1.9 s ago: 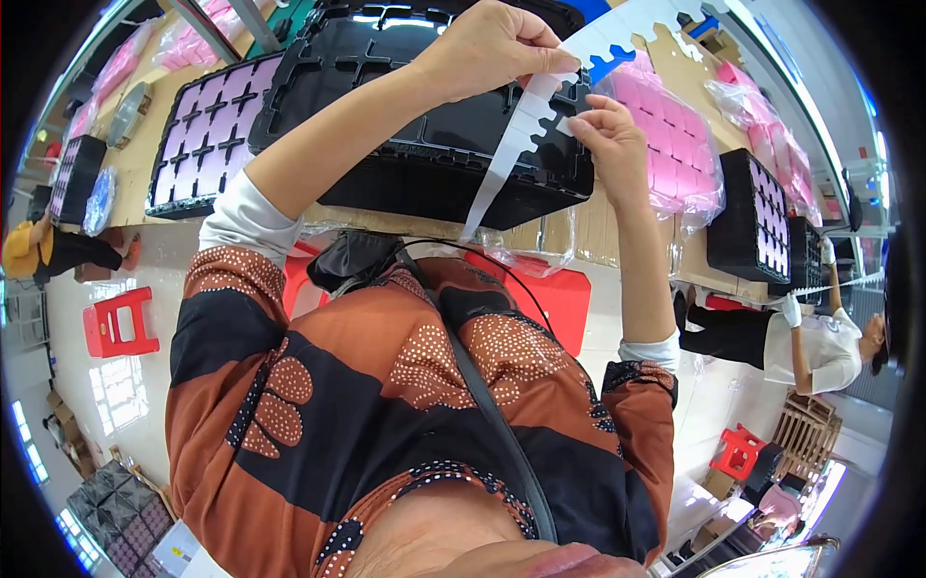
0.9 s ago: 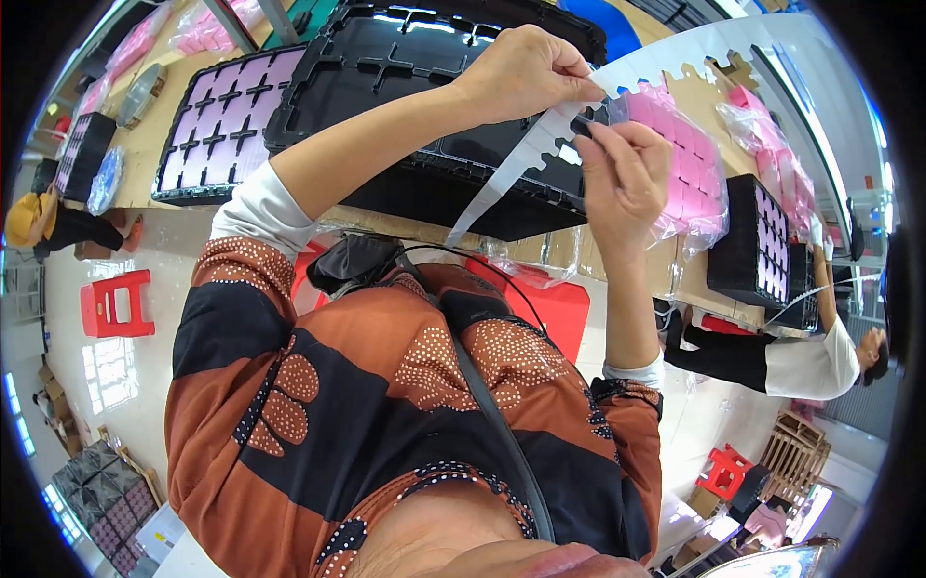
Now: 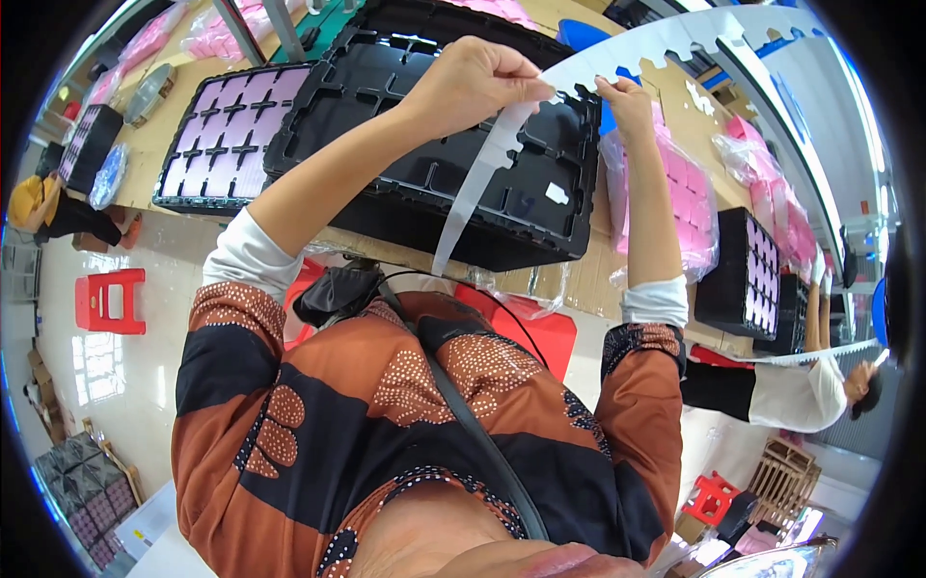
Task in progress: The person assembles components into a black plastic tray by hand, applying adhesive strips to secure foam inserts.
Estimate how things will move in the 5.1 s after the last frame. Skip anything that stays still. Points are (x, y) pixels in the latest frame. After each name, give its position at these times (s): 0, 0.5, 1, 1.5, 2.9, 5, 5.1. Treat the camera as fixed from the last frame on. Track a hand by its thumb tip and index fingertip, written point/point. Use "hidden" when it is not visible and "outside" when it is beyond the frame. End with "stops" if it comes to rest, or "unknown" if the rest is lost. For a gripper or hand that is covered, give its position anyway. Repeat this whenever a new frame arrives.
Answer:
long white adhesive backing strip: (564, 75) (558, 74) (572, 75) (540, 61) (559, 93) (669, 236) (669, 236)
left hand: (550, 90)/(541, 93) (543, 93)/(535, 93) (563, 92)/(554, 85) (542, 79)/(537, 75) (570, 112)/(551, 113) (330, 128)/(323, 126) (329, 128)/(322, 126)
right hand: (596, 81)/(597, 80) (587, 76)/(602, 66) (530, 138)/(545, 123) (537, 107)/(545, 107) (512, 167)/(524, 155) (507, 123)/(500, 110) (515, 124)/(509, 110)

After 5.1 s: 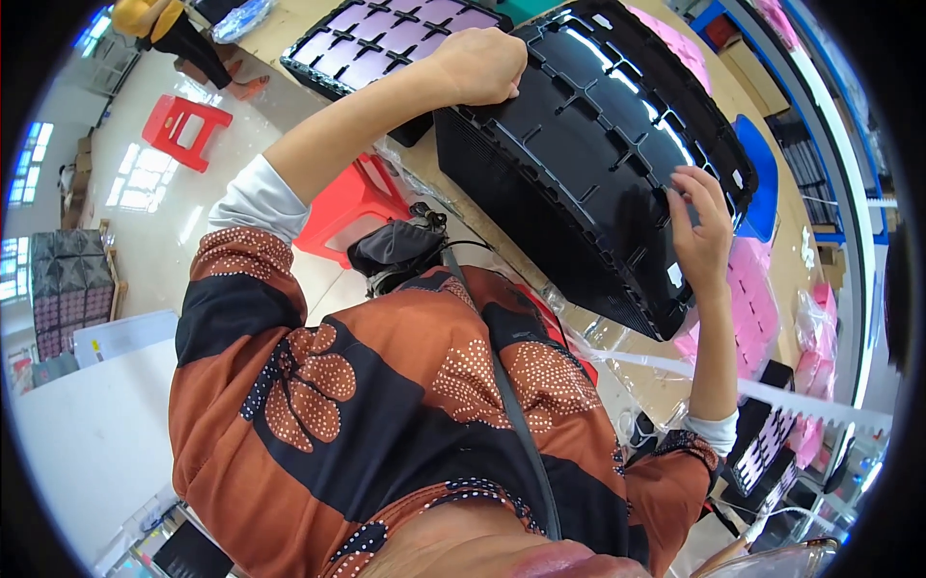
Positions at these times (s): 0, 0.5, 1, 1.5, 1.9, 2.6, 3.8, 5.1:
small white adhesive tab: hidden hidden hidden hidden (485, 77) (470, 63) hidden hidden
left hand: (510, 88)/(503, 82) (496, 77)/(486, 74) (488, 72)/(476, 70) (486, 78)/(477, 75) (475, 71)/(470, 69) (482, 51)/(456, 49) (635, 236)/(630, 225) (623, 226)/(613, 217)
right hand: (673, 194)/(676, 179) (677, 208)/(678, 197) (678, 210)/(679, 198) (675, 208)/(677, 196) (674, 207)/(675, 195) (668, 202)/(671, 191) (663, 213)/(663, 204) (652, 205)/(652, 197)

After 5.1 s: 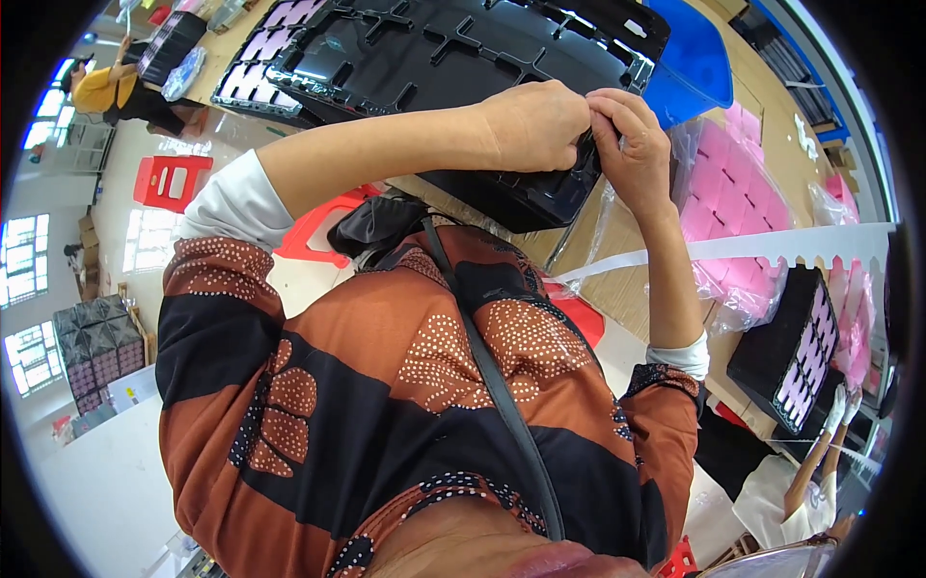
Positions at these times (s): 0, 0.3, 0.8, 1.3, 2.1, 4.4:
small white adhesive tab: (617, 175) (617, 175) (617, 175) (584, 139) (515, 78) hidden
left hand: (564, 146)/(554, 140) (555, 137)/(538, 139) (538, 124)/(526, 120) (559, 148)/(547, 145) (519, 75)/(514, 84) outside

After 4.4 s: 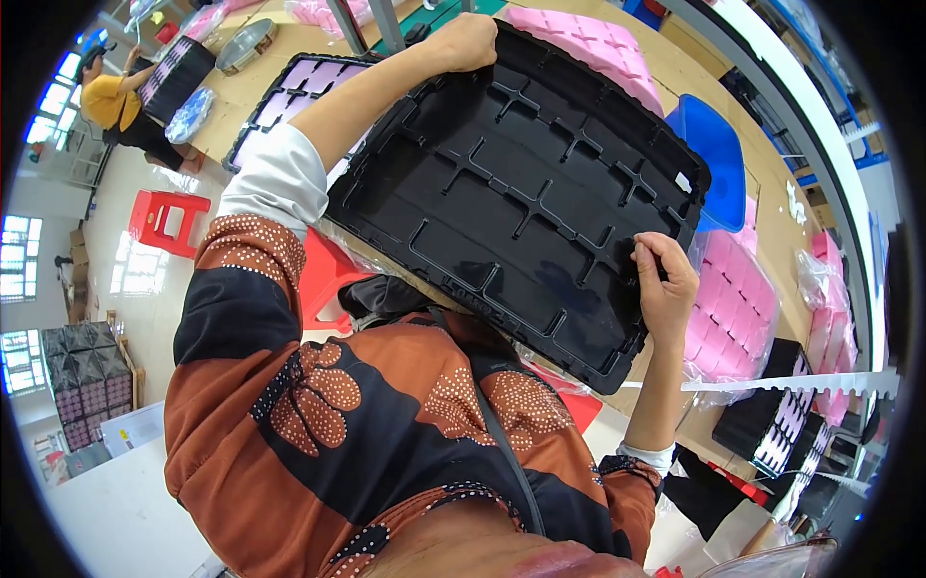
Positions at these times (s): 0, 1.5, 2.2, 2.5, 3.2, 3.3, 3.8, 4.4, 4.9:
pink slotted foam sheet: (728, 311) (728, 311) (728, 311) (728, 311) (728, 311) (728, 311) (728, 311) (716, 297) (712, 294)
small white adhesive tab: (683, 182) (683, 182) hidden hidden (631, 139) (632, 137) hidden hidden hidden
left hand: (487, 51)/(483, 49) (684, 96)/(676, 99) (628, 142)/(619, 136) (628, 144)/(626, 131) (612, 132)/(604, 128) (618, 122)/(610, 119) (700, 123)/(694, 120) (713, 138)/(707, 140) (697, 183)/(695, 182)
right hand: (644, 248)/(644, 241) (633, 242)/(638, 235) (607, 267)/(610, 261) (594, 268)/(599, 263) (585, 271)/(589, 266) (586, 270)/(590, 265) (634, 262)/(631, 259) (674, 274)/(681, 278) (693, 276)/(691, 276)

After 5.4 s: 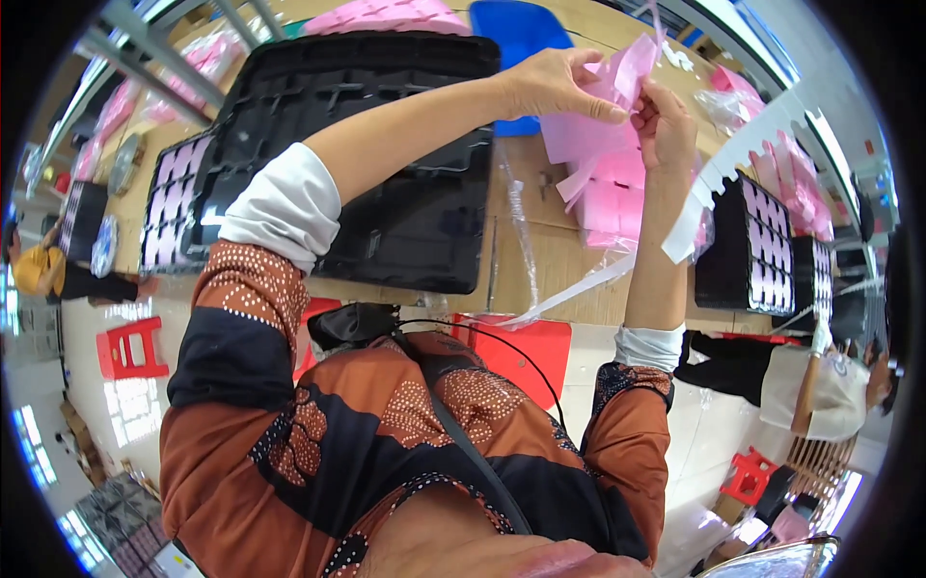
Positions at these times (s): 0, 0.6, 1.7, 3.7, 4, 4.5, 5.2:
black plastic tray: (354, 152) (354, 152) (354, 152) (354, 152) (354, 152) (354, 152) (415, 134)
pink slotted foam sheet: (605, 108) (446, 112) (437, 116) (440, 133) (422, 135) (429, 133) (438, 124)
left hand: (623, 122)/(597, 59) (355, 102)/(359, 97) (343, 130)/(331, 90) (387, 117)/(374, 73) (364, 238)/(353, 162) (367, 232)/(353, 167) (323, 176)/(297, 149)
right hand: (650, 82)/(645, 82) (487, 73)/(490, 53) (572, 93)/(578, 80) (536, 163)/(550, 127) (532, 265)/(553, 207) (535, 261)/(560, 200) (594, 182)/(594, 172)

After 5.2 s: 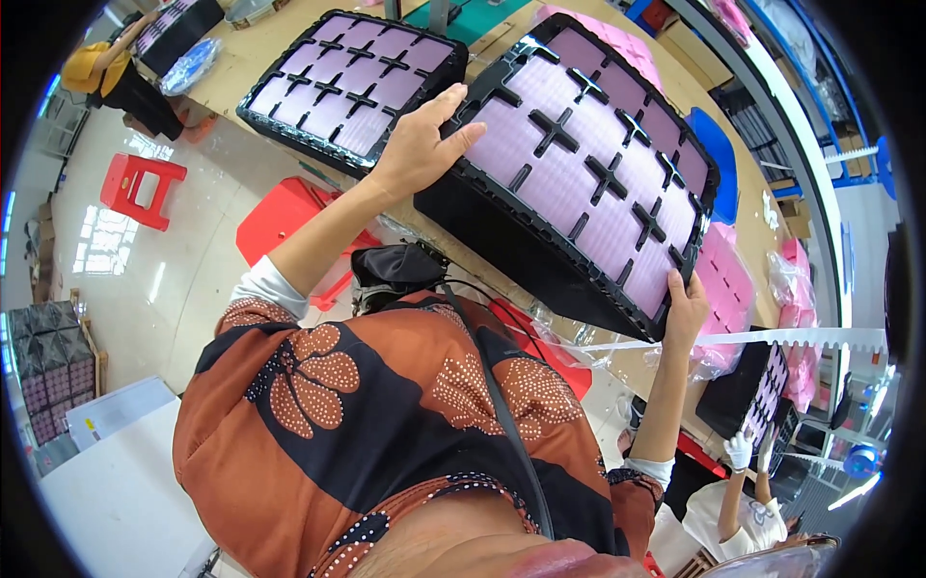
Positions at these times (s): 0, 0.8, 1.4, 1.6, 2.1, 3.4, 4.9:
long white adhesive backing strip: (752, 337) (752, 337) (752, 337) (752, 337) (752, 337) (733, 291) (709, 248)
black plastic tray: (590, 152) (374, 47) (352, 82) (346, 84) (356, 76) stops
pink slotted foam sheet: (590, 149) (378, 43) (349, 80) (344, 81) (355, 75) stops
left hand: (480, 130)/(462, 89) (286, 74)/(310, 61) (297, 96)/(291, 109) (300, 102)/(272, 122) (304, 110)/(269, 122) (775, 311)/(772, 287) (705, 272)/(694, 263)
right hand: (676, 269)/(677, 260) (542, 71)/(553, 61) (592, 189)/(602, 163) (592, 200)/(598, 177) (655, 233)/(666, 214) (665, 307)/(650, 306) (677, 282)/(690, 284)

